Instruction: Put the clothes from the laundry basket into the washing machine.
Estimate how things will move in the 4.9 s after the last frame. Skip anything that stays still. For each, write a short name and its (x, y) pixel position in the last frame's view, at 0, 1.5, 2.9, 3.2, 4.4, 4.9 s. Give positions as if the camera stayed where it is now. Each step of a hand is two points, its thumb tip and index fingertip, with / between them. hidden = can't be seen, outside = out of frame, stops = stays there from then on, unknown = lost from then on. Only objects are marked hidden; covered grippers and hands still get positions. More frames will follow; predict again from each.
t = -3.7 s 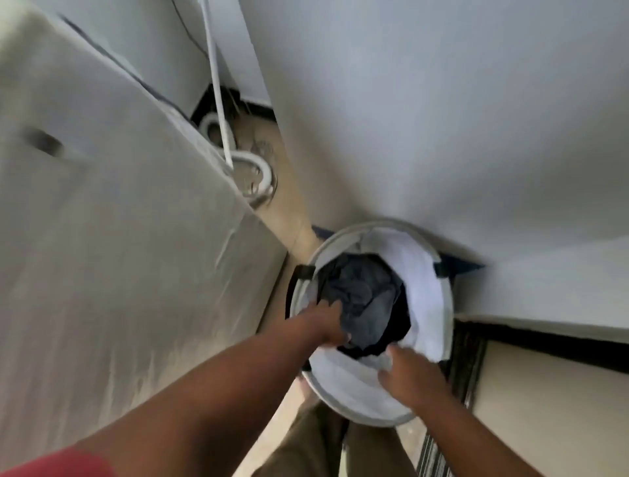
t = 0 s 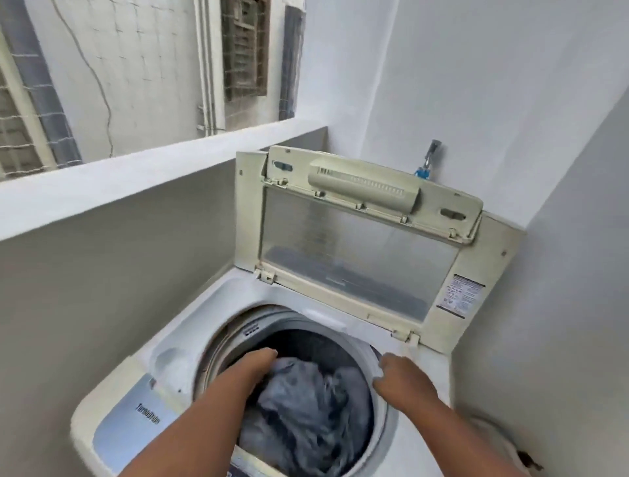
left hand: (274, 352)/(263, 357) outside/(476, 445) outside outside outside/(627, 469) outside
right hand: (376, 380)/(378, 370) outside outside outside unknown

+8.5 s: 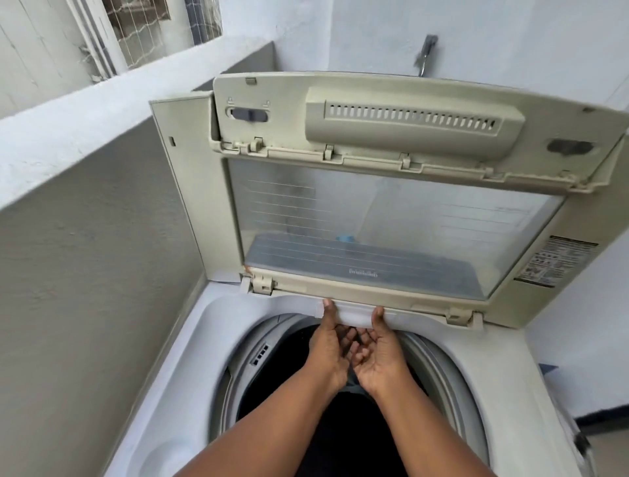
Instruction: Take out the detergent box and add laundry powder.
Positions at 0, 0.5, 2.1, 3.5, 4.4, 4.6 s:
white detergent drawer: (354, 317) (356, 333) hidden hidden hidden hidden
left hand: (331, 297)/(357, 316) (317, 324)/(337, 346) unknown
right hand: (374, 304)/(359, 322) (396, 348)/(379, 365) unknown

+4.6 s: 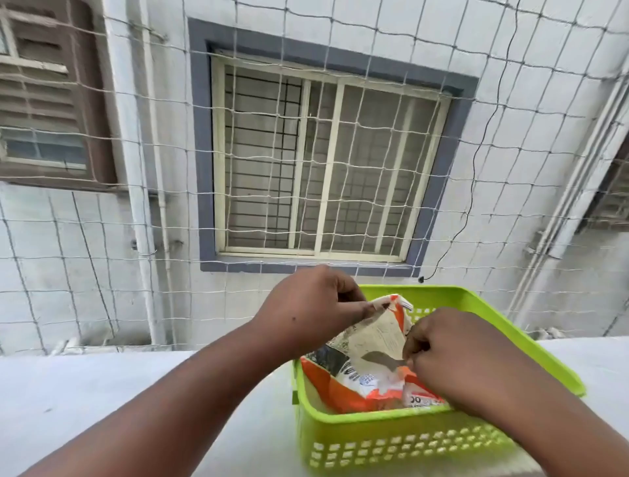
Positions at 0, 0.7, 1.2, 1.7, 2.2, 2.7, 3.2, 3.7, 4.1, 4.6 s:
orange and white detergent packet: (364, 362) (378, 352) (386, 352) (384, 341) stops
metal spoon: (388, 361) (394, 367) (407, 355) (598, 377) outside outside outside outside outside outside
left hand: (380, 304)/(365, 311) (381, 295)/(364, 303) (398, 289)/(375, 292) (620, 213)/(527, 240) unknown
right hand: (404, 355)/(402, 365) (426, 375)/(408, 375) (459, 371)/(446, 362) outside outside unknown

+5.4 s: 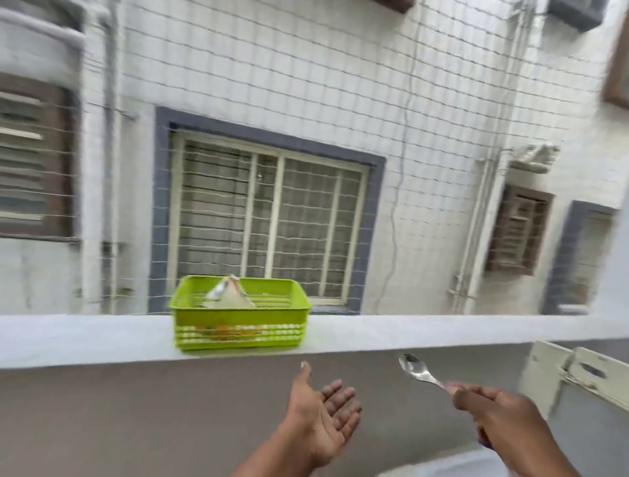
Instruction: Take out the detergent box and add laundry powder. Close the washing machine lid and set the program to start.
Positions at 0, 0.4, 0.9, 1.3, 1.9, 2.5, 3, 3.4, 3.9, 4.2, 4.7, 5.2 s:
orange and white detergent packet: (229, 299) (229, 299) (229, 299) (243, 304) (233, 297) (233, 297) hidden hidden hidden hidden hidden hidden
metal spoon: (423, 372) (280, 286) (240, 303) (277, 299) hidden hidden hidden hidden hidden hidden hidden hidden
left hand: (309, 361)/(348, 385) (173, 290)/(214, 301) (195, 242)/(205, 251) (245, 307)/(247, 276) (249, 296)/(245, 266) (430, 369)/(422, 307) outside outside outside outside outside outside
right hand: (452, 400)/(446, 400) (300, 298)/(303, 300) (260, 296)/(259, 302) (291, 293)/(292, 297) (269, 280)/(273, 273) (452, 367)/(482, 339) outside outside outside outside outside outside

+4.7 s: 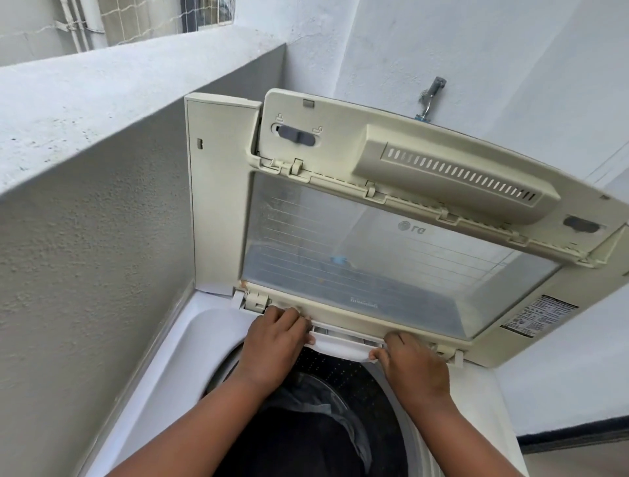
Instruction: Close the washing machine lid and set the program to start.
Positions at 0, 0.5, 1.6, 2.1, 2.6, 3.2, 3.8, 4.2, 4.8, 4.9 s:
washing machine lid with window: (393, 241) (393, 241) (400, 258) (422, 395) outside outside stops
left hand: (307, 326)/(302, 327) (307, 327)/(303, 327) (432, 164)/(386, 115) outside/(357, 324) outside outside outside outside outside outside
right hand: (376, 373)/(392, 364) (381, 389)/(392, 370) (462, 172)/(480, 143) outside/(525, 422) outside outside outside outside outside outside

